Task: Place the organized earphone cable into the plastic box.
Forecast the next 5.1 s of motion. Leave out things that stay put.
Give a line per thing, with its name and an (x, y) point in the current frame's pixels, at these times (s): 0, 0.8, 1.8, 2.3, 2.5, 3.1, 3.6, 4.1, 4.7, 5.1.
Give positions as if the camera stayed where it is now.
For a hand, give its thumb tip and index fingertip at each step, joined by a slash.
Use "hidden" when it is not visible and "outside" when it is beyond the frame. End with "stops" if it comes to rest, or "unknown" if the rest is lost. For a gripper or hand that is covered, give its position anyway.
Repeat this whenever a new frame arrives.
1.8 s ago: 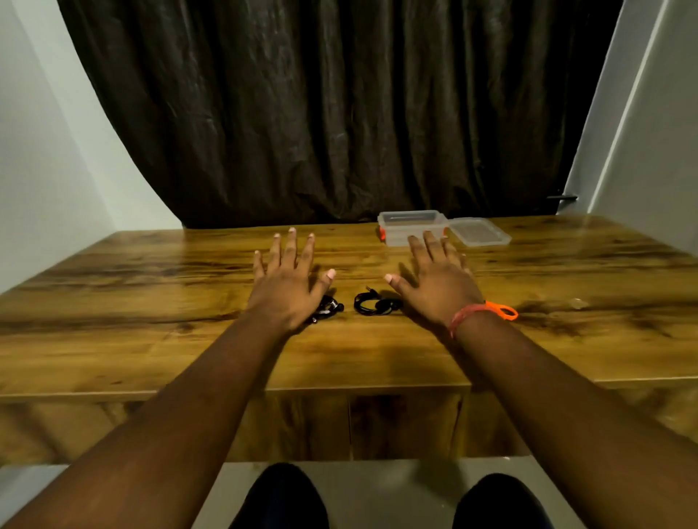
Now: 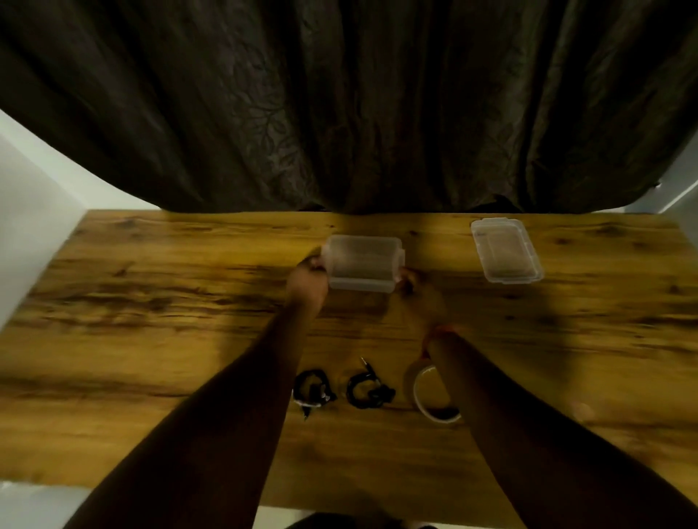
coiled black earphone cable: (313, 390) (313, 390) (313, 390) (313, 390) (313, 390) (313, 390) (313, 389) (330, 284) (334, 271) (335, 272)
coiled black earphone cable: (369, 389) (361, 388) (364, 308) (361, 266) (355, 272) (367, 274) stops
left hand: (320, 265)/(329, 263) (338, 378)/(332, 362) (363, 293)/(358, 287) (348, 254)/(349, 256) (350, 257)/(351, 261) (305, 327)/(305, 323) (306, 375)/(302, 362) (317, 270)/(316, 270) (318, 259)/(319, 261) (318, 270)/(319, 263)
right hand: (396, 276)/(391, 269) (368, 368)/(367, 357) (372, 300)/(374, 298) (365, 266)/(371, 258) unknown

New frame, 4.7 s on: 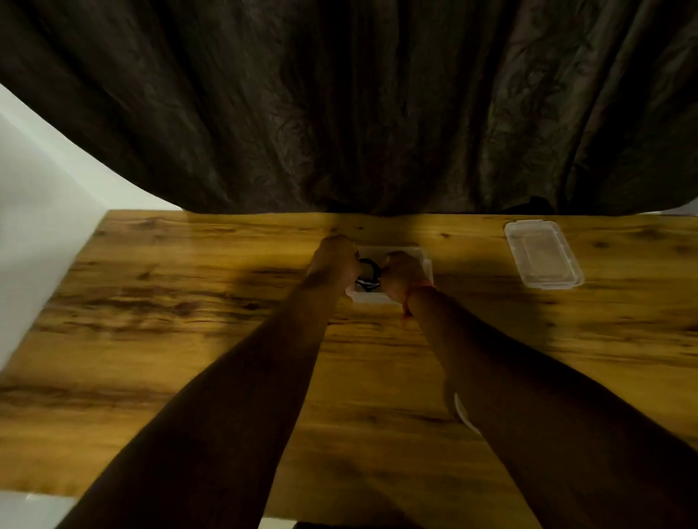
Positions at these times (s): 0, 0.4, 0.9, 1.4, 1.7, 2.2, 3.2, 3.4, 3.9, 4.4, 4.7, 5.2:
clear plastic lid: (543, 254) (543, 254) (543, 254) (541, 261) (519, 238) (415, 232) (388, 268) stops
roll of clear tape: (470, 410) (470, 410) (470, 410) (470, 410) (470, 410) (470, 410) (470, 410) (470, 410) (470, 410) (470, 410) (482, 394) (469, 307)
orange-handled scissors: (532, 421) (532, 421) (532, 421) (532, 421) (532, 421) (532, 421) (532, 421) (532, 421) (532, 421) (532, 421) (532, 414) (526, 317)
left hand: (352, 263)/(353, 265) (352, 275)/(351, 267) (401, 265)/(402, 252) (487, 302)/(494, 279) (464, 265)/(466, 244) (367, 228)/(371, 218) (351, 265)/(340, 264) (351, 267)/(340, 265) (362, 261)/(337, 248) (488, 431)/(487, 394) (495, 421)/(485, 386) (476, 328)/(476, 297)
right hand: (382, 273)/(384, 268) (382, 278)/(381, 268) (518, 272)/(530, 253) (538, 313)/(541, 291) (529, 271)/(529, 262) (470, 213)/(463, 211) (426, 264)/(415, 254) (423, 267)/(416, 257) (447, 261)/(456, 245) (535, 394)/(532, 373) (538, 445)/(534, 417) (526, 332)/(518, 326)

